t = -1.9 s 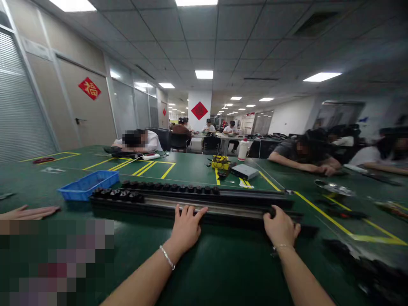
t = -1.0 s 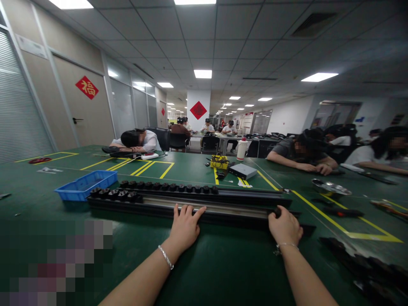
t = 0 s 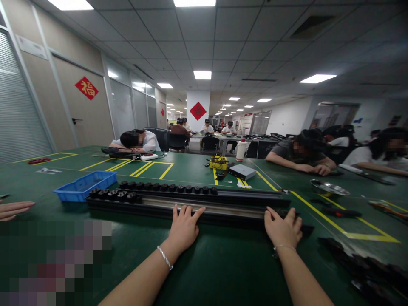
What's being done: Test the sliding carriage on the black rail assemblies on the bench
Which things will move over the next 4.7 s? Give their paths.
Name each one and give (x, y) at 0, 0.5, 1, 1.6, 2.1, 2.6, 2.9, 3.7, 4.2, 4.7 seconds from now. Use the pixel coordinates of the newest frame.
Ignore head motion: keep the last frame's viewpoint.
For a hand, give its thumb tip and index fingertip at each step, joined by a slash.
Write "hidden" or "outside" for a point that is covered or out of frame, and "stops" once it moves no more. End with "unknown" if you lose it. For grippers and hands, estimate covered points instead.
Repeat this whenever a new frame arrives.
black sliding carriage block: (281, 213) (286, 215) (291, 216) (296, 217) (300, 219) (304, 219) (306, 218) (312, 219) (332, 228) (346, 239)
right hand: (268, 211)/(268, 208) (272, 212)/(274, 209) (276, 213)/(279, 210) (283, 214)/(287, 212) (284, 215)/(291, 213) (288, 215)/(293, 214) (291, 215)/(296, 215) (296, 214)/(301, 216) (309, 220)/(319, 227) (314, 227)/(336, 231)

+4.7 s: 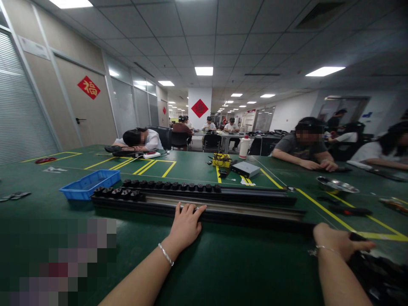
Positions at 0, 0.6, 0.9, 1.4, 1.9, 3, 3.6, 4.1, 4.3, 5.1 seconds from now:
black sliding carriage block: (136, 196) (136, 196) (139, 195) (141, 196) (145, 196) (149, 197) (150, 197) stops
left hand: (198, 222)/(205, 206) (173, 199)/(174, 192) (147, 197)/(135, 190) (148, 197)/(137, 190) (147, 198)/(139, 191) (152, 198)/(146, 195) (153, 198)/(147, 194) (153, 198)/(148, 195) (154, 198)/(148, 195) (156, 198)/(150, 197)
right hand: (323, 226)/(346, 230) (292, 210)/(297, 203) (287, 211)/(285, 206) stops

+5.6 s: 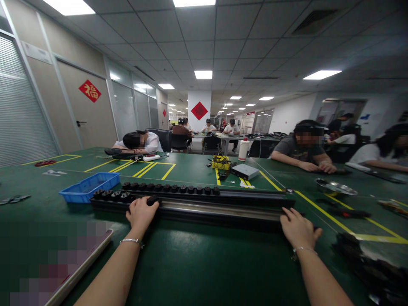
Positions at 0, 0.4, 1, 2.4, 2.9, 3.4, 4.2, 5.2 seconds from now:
black sliding carriage block: (152, 201) (153, 201) (154, 201) (157, 201) (159, 201) (161, 201) (164, 202) (168, 202)
left hand: (156, 201)/(152, 200) (157, 201)/(153, 200) (157, 201)/(153, 200) (160, 201)/(157, 201) (161, 201)/(159, 201) (162, 202)/(160, 202) (158, 197)/(161, 206) (163, 198)/(164, 205)

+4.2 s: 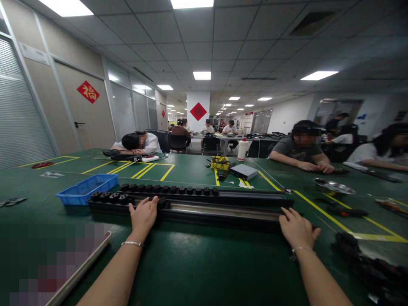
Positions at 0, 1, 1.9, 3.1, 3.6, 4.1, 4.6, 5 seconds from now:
black sliding carriage block: (163, 203) (167, 204) (169, 203) (170, 204) (170, 204) (172, 204) (174, 204) (175, 204)
left hand: (156, 198)/(160, 207) (162, 199)/(163, 206) (164, 200)/(163, 208) (163, 201)/(166, 204) (162, 203)/(166, 202) (162, 205)/(167, 204) (166, 206)/(169, 205) (167, 206)/(170, 205)

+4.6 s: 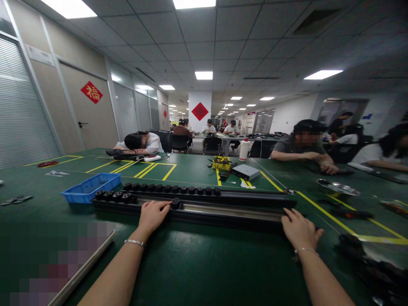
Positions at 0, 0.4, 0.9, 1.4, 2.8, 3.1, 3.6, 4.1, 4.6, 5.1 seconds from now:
black sliding carriage block: (176, 204) (177, 204) (178, 204) (178, 204) (182, 204) (183, 204) (186, 205) (189, 205) stops
left hand: (168, 205)/(171, 204) (169, 206)/(172, 204) (170, 205)/(173, 204) (168, 206)/(173, 204) (174, 207)/(178, 205) (175, 207)/(178, 206) (176, 207)/(181, 206) (180, 208)/(185, 206) stops

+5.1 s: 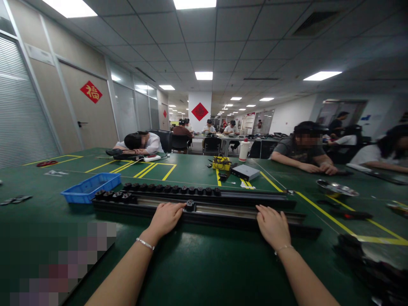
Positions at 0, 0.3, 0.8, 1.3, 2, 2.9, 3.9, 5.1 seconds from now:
black sliding carriage block: (191, 206) (192, 206) (193, 205) (194, 206) (199, 207) (201, 208) (203, 208) (207, 208)
left hand: (182, 209)/(186, 206) (184, 210)/(189, 206) (186, 212)/(189, 207) (189, 216)/(190, 207) (193, 219)/(195, 208) (193, 218)/(197, 209) (192, 221)/(199, 210) (197, 228)/(204, 211)
right hand: (260, 214)/(256, 207) (237, 217)/(233, 210) (236, 218)/(232, 212) (236, 222)/(232, 212) (236, 223)/(232, 212) (234, 220)/(239, 224) (235, 219)/(239, 224) (233, 220)/(230, 212)

